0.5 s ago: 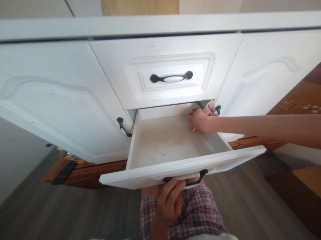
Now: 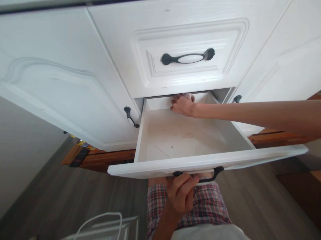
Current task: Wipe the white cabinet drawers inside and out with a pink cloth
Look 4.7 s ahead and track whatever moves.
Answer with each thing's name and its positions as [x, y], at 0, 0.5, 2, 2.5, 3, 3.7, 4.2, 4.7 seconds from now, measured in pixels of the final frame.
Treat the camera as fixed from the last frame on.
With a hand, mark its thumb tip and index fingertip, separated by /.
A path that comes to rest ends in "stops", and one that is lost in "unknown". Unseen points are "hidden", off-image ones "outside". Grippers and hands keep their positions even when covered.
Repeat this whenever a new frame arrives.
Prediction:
pink cloth: hidden hidden hidden [277, 163] [249, 165] [254, 115] [186, 93] [147, 121]
white drawer with black handle: [197, 165] [196, 165] [195, 159] [190, 137] [185, 117] [181, 111] stops
left hand: [186, 185]/[195, 180] [186, 184]/[197, 179] [187, 173]/[195, 169] [183, 152]/[188, 145] [179, 131]/[182, 120] [172, 158]/[175, 149] [159, 179]/[161, 170] [166, 185]/[170, 179]

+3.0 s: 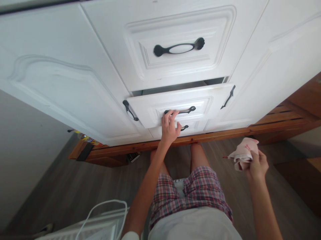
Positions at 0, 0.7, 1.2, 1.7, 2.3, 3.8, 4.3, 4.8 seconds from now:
pink cloth: [244, 153] [247, 103] [181, 84] [145, 114] [217, 92] [178, 135] [165, 129] [158, 124]
white drawer with black handle: [185, 128] [185, 128] [185, 128] [185, 128] [185, 128] [180, 151] [176, 161] [177, 159]
left hand: [176, 122]/[178, 111] [171, 149]/[174, 140] [160, 168]/[161, 161] [166, 174]/[170, 169] [171, 154]/[174, 147] [178, 163]/[184, 158] [178, 173]/[186, 167] [178, 174]/[187, 167]
right hand: [249, 151]/[254, 151] [237, 111]/[258, 103] [179, 97]/[181, 85] [150, 120]/[144, 117] [219, 97]/[224, 88] [186, 137]/[176, 133] unknown

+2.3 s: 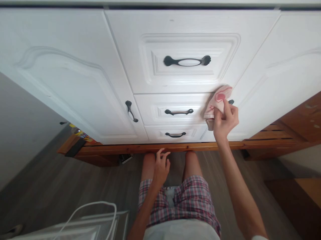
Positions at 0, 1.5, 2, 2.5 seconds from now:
pink cloth: [217, 105] [176, 142] [163, 133] [156, 128]
white drawer with black handle: [176, 134] [178, 159] [177, 168] [178, 168]
left hand: [166, 159]/[170, 153] [172, 170]/[179, 165] [171, 181]/[180, 175] [171, 181]/[180, 175]
right hand: [218, 110]/[224, 102] [184, 145]/[174, 139] unknown

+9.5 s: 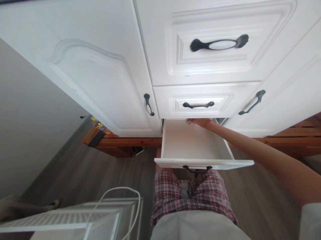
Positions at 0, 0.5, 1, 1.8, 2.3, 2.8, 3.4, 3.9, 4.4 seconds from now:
pink cloth: hidden hidden [211, 155] [175, 154] [276, 172] [253, 167] [234, 142] [232, 145] [214, 129]
white drawer with black handle: [197, 164] [197, 164] [197, 164] [197, 164] [197, 164] [197, 161] [193, 138] [192, 129] [191, 129]

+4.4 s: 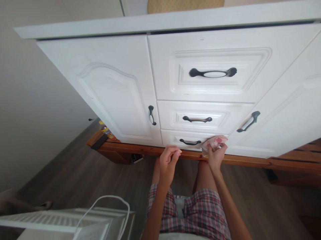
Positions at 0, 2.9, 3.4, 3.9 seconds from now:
pink cloth: [213, 144] [205, 134] [163, 138] [208, 150]
right hand: [209, 145]/[219, 143] [204, 136]/[207, 134] [166, 145]/[164, 139] [207, 150]/[210, 150]

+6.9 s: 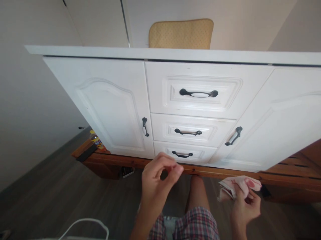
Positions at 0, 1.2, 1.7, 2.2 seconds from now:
pink cloth: [238, 186] hidden [170, 140] [165, 140]
white drawer with black handle: [188, 131] [192, 156] [196, 180] [196, 183]
left hand: [182, 166]/[180, 176] [187, 168]/[185, 175] [188, 197]/[189, 208] [190, 204]/[185, 218]

